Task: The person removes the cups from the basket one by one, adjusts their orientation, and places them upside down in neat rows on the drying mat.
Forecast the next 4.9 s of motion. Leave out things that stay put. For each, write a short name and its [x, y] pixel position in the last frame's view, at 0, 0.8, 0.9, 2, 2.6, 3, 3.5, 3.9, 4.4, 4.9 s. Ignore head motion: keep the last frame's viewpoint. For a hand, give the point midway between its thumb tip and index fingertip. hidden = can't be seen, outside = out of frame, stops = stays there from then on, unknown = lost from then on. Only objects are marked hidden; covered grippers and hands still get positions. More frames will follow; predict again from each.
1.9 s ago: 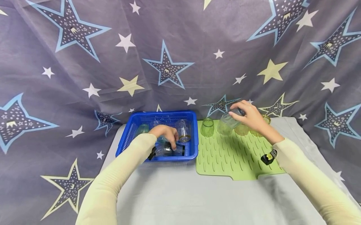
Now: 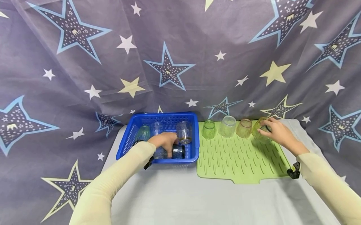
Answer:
light blue glass: [261, 134] [259, 139] [259, 140] [260, 143] [258, 145] [259, 145] [259, 146] [264, 145] stops
dark smoky glass: [176, 152] [180, 141] [180, 137] [178, 112] [177, 107] [176, 108] [178, 108] [180, 109] [185, 112] [192, 116]
left hand: [170, 151] [173, 142] [173, 138] [171, 114] [170, 109] [169, 109] [171, 110] [173, 111] [177, 113] [185, 116]
right hand: [253, 128] [252, 134] [252, 135] [250, 139] [249, 139] [249, 138] [249, 136] [249, 130] [234, 118] [218, 107]

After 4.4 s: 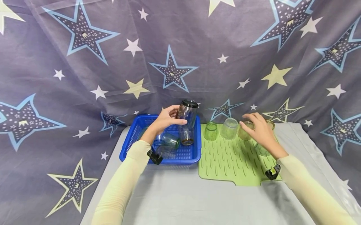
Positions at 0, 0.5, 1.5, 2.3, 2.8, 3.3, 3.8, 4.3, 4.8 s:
dark smoky glass: [187, 113] [194, 116] [203, 114] [202, 115] [202, 116] [201, 117] [208, 119] [220, 117] [234, 120]
left hand: [180, 114] [188, 117] [198, 115] [198, 115] [198, 116] [197, 119] [189, 125] [172, 139] [170, 146]
right hand: [236, 120] [220, 108] [194, 104] [193, 107] [193, 109] [193, 110] [200, 110] [214, 108] [226, 110]

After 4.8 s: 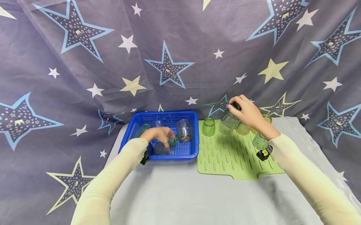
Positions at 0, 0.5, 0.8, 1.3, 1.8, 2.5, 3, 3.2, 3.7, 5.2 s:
dark smoky glass: [231, 116] [240, 120] [241, 125] [243, 131] [241, 135] [238, 137] [238, 137] stops
clear glass with pale amber base: [164, 149] [164, 149] [164, 149] [164, 149] [164, 149] [166, 149] [166, 149] [167, 149] [167, 149] [175, 142]
right hand: [223, 105] [231, 111] [233, 115] [235, 122] [234, 127] [230, 130] stops

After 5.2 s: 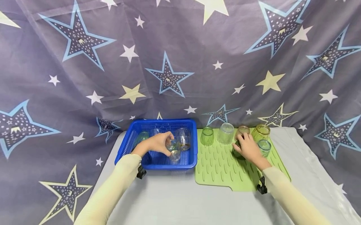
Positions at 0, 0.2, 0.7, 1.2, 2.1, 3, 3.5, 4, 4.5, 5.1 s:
clear glass with pale amber base: [173, 152] [175, 150] [175, 147] [177, 140] [176, 128] [177, 125] [183, 124] [191, 123] [197, 122] [198, 123]
left hand: [169, 147] [170, 146] [171, 142] [168, 139] [165, 127] [166, 125] [170, 124] [179, 123] [184, 123] [188, 123]
right hand: [230, 141] [230, 142] [230, 141] [231, 142] [229, 140] [229, 132] [220, 121] [205, 114] [195, 113] [193, 116]

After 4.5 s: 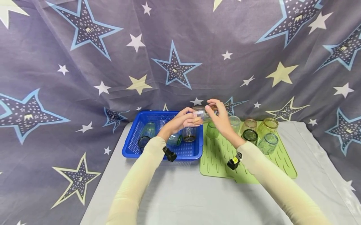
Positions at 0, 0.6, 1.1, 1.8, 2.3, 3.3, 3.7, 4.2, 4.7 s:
clear glass with pale amber base: [203, 114] [204, 115] [205, 113] [210, 112] [219, 116] [225, 127] [225, 130] [227, 133] [227, 136]
left hand: [190, 115] [194, 115] [192, 115] [181, 116] [175, 120] [175, 129] [172, 133] [172, 135] [171, 136]
right hand: [202, 105] [199, 107] [197, 107] [203, 104] [207, 111] [214, 121] [215, 124] [216, 127] [218, 130]

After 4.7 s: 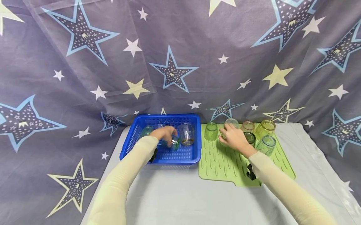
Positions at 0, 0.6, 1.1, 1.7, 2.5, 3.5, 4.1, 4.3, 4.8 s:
clear glass with green base: [172, 142] [172, 143] [172, 142] [172, 143] [173, 143] [177, 129] [180, 122] [180, 121] [183, 124]
left hand: [170, 140] [170, 141] [170, 141] [170, 142] [170, 142] [174, 128] [175, 121] stops

